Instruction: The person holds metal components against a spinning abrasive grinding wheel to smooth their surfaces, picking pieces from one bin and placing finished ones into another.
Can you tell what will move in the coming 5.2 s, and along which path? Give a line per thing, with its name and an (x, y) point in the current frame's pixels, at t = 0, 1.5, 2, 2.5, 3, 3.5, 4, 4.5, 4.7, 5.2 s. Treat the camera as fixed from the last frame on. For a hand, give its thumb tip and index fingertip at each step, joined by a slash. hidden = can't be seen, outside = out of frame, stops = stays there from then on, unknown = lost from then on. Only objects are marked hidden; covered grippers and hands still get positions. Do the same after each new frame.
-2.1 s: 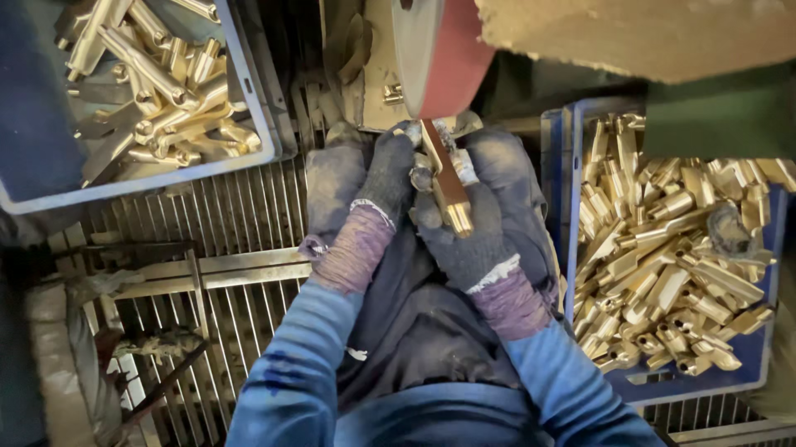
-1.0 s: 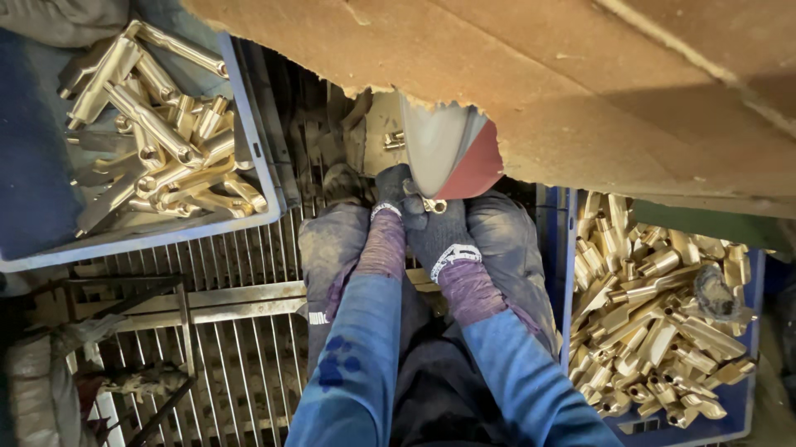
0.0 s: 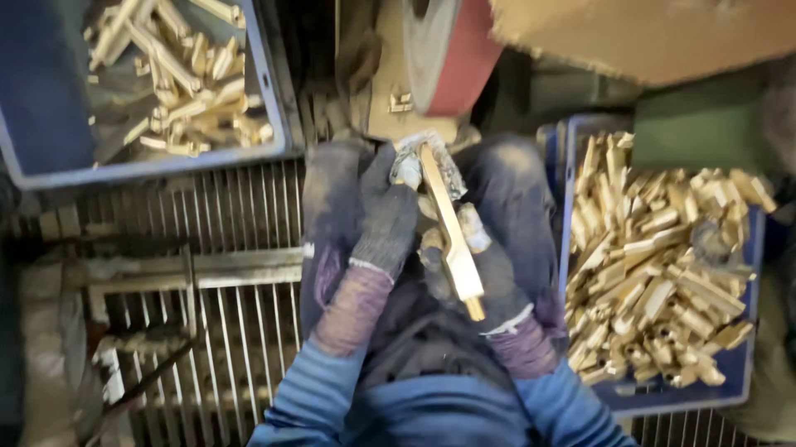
brass faucet spout: (450, 228) (477, 157) (462, 142) (443, 136) (431, 128) (440, 128) (464, 142) (452, 245) (450, 246) (446, 180)
dirty gray rag pad: (429, 165) (439, 156) (431, 157) (422, 160) (414, 153) (417, 150) (432, 150) (418, 190) (417, 187) (433, 149)
left hand: (412, 165)/(416, 137) (424, 128)/(433, 126) (409, 139)/(412, 123) (397, 137)/(400, 125) (396, 124)/(407, 126) (399, 127)/(405, 123) (408, 137)/(405, 118) (393, 192)/(386, 163) (395, 194)/(390, 160) (411, 140)/(419, 121)
right hand: (471, 224)/(431, 210) (478, 175)/(499, 172) (450, 138)/(468, 131) (424, 122)/(439, 117) (419, 120)/(436, 122) (422, 120)/(438, 116) (454, 147)/(484, 137) (467, 314)/(492, 262) (528, 285)/(478, 254) (455, 173)/(426, 172)

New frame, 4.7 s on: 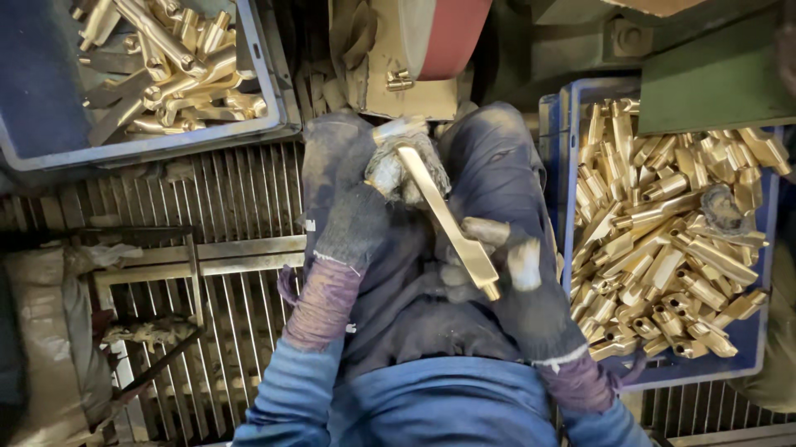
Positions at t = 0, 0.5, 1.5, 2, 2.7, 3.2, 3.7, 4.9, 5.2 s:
brass faucet spout: (448, 221) (442, 159) (425, 132) (427, 131) (441, 181) (439, 234) (440, 218) (203, 50) (197, 55)
dirty gray rag pad: (413, 166) (430, 134) hidden hidden (418, 136) (403, 180) (406, 160) (225, 104) (245, 141)
left hand: (391, 173)/(385, 141) (407, 126)/(415, 107) (398, 117)/(405, 119) (399, 114)/(405, 116) (406, 133)/(408, 115) (389, 183)/(386, 143) (390, 169)/(392, 140) (198, 92)/(191, 85) (316, 217)/(288, 160)
right hand: (526, 253)/(476, 228) (449, 146)/(421, 147) (428, 88)/(407, 88) (428, 83)/(406, 89) (457, 173)/(416, 165) (459, 219)/(423, 219) (466, 182)/(423, 183) (469, 186)/(451, 177) (503, 183)/(507, 160)

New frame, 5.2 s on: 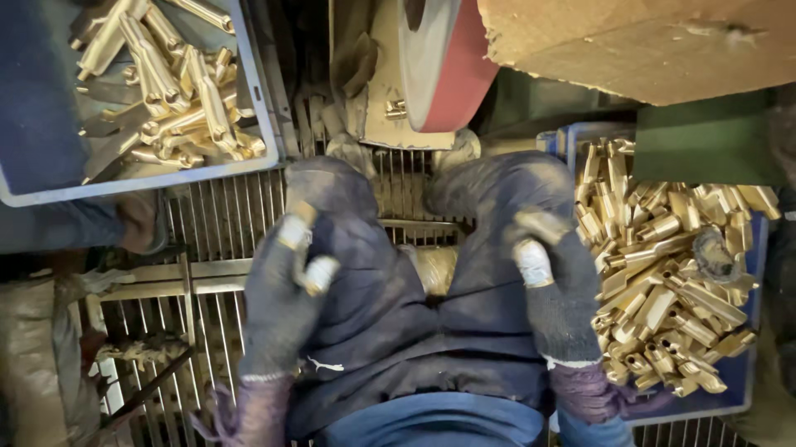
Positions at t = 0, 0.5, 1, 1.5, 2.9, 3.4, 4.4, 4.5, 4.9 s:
brass faucet spout: hidden hidden hidden hidden (463, 266) (452, 265) (454, 305) (456, 295) (482, 237)
dirty gray rag pad: (254, 182) (289, 255) (319, 260) hidden (406, 254) (386, 248) (412, 231) (409, 227) (406, 203)
left hand: (326, 264)/(300, 207) (334, 267)/(279, 211) (342, 254)/(335, 238) unknown
right hand: (520, 243)/(523, 218) (558, 222)/(589, 197) (555, 224)/(576, 202) (656, 354)/(668, 351) (488, 325)/(507, 270) (477, 308)/(510, 265) (465, 324)/(439, 310) (471, 324)/(449, 305) (515, 277)/(546, 237)

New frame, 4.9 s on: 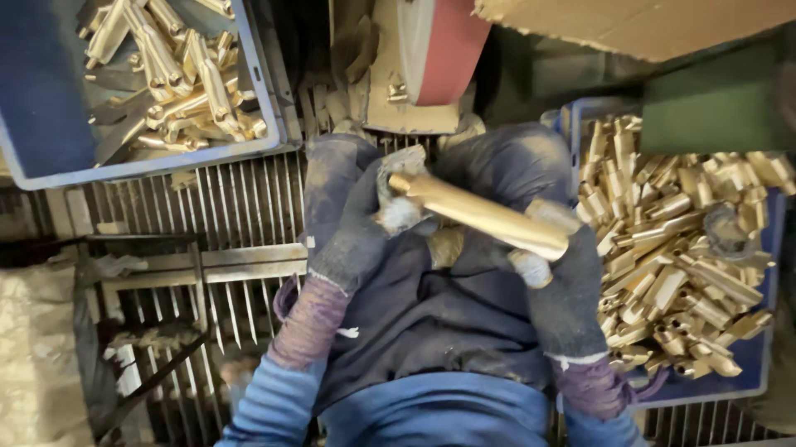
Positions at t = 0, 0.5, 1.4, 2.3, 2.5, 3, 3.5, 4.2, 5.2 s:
brass faucet spout: (480, 215) (486, 164) (468, 134) (457, 135) (469, 137) (463, 132) (447, 132) (470, 131) (483, 226)
dirty gray rag pad: (404, 184) (423, 162) (424, 156) (414, 153) (428, 158) (424, 154) (413, 155) (434, 159) (395, 206)
left hand: (409, 197)/(407, 160) (423, 158)/(423, 136) (415, 141)/(419, 127) (407, 135)/(412, 123) (420, 134)/(424, 122) (417, 135)/(420, 124) (403, 142)/(406, 129) (427, 137)/(428, 125) (410, 217)/(398, 172)
right hand: (512, 252)/(543, 213) (517, 191)/(548, 150) (477, 132)/(512, 110) (468, 138)/(517, 130) (481, 138)/(525, 126) (473, 128)/(513, 121) (463, 130)/(508, 115) (478, 120)/(511, 114) (532, 245)/(553, 209)

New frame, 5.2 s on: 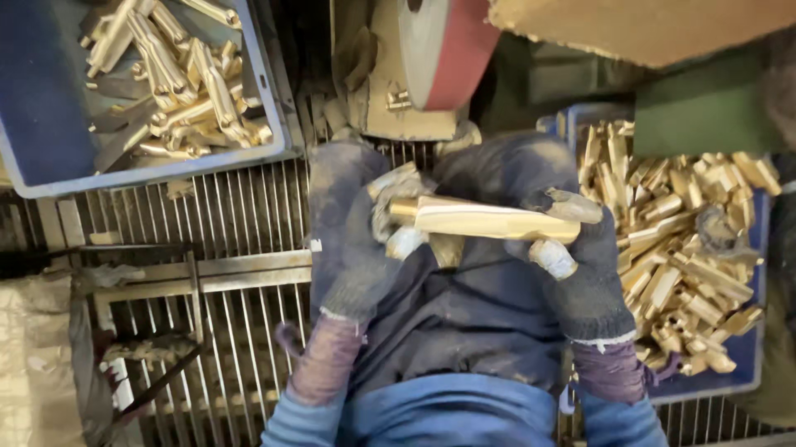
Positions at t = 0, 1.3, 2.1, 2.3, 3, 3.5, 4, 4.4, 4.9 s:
brass faucet spout: (486, 220) (510, 146) (485, 215) (493, 188) (476, 140) (471, 138) (462, 135) (475, 138) (483, 134)
dirty gray rag pad: (400, 202) (436, 180) (419, 191) (429, 175) (431, 155) (429, 156) (423, 150) (435, 153) (444, 150)
left hand: (416, 213)/(403, 169) (441, 198)/(442, 160) (430, 205)/(423, 160) (428, 179)/(424, 144) (424, 138)/(431, 126) (420, 136)/(425, 126) (411, 139)/(418, 128) (426, 138)/(433, 127) (430, 140)/(438, 127)
right hand: (534, 237)/(552, 203) (567, 139)/(549, 119) (524, 257)/(540, 215) (520, 223)/(558, 190) (477, 153)/(526, 122) (470, 143)/(513, 117) (464, 142)/(514, 125) (472, 144)/(525, 125) (478, 143)/(530, 118)

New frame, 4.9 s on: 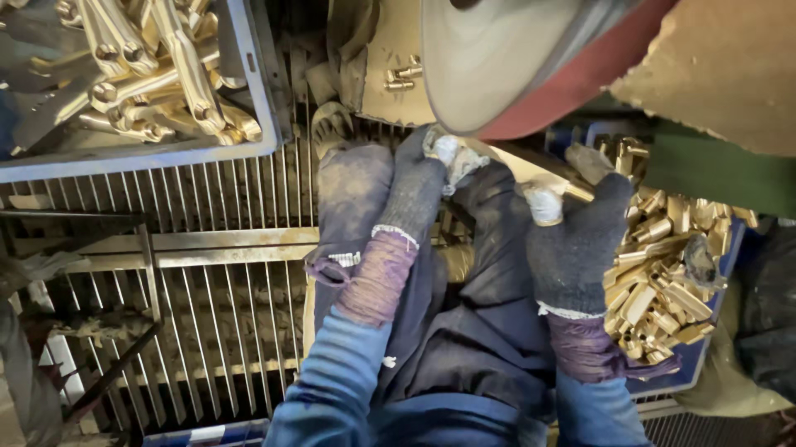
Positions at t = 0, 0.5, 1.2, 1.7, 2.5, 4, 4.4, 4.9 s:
brass faucet spout: (517, 161) (512, 163) (521, 168) (505, 161) (527, 265) (517, 200) (500, 173) (476, 154)
dirty gray rag pad: (463, 161) (460, 162) (467, 165) (453, 160) (455, 266) (456, 180) (451, 163) (440, 157)
left hand: (449, 149)/(458, 134) (445, 151)/(456, 134) (456, 150)/(461, 127) (444, 150)/(443, 125) (472, 283)/(464, 221) (449, 148)/(448, 136) (441, 128)/(443, 122) (428, 121)/(434, 124)
right hand: (525, 191)/(581, 162) (518, 179)/(578, 163) (528, 185)/(581, 168) (519, 185)/(561, 162) (562, 279)/(594, 240) (533, 251)/(556, 234) (512, 199)/(523, 192) (476, 166)/(497, 162)

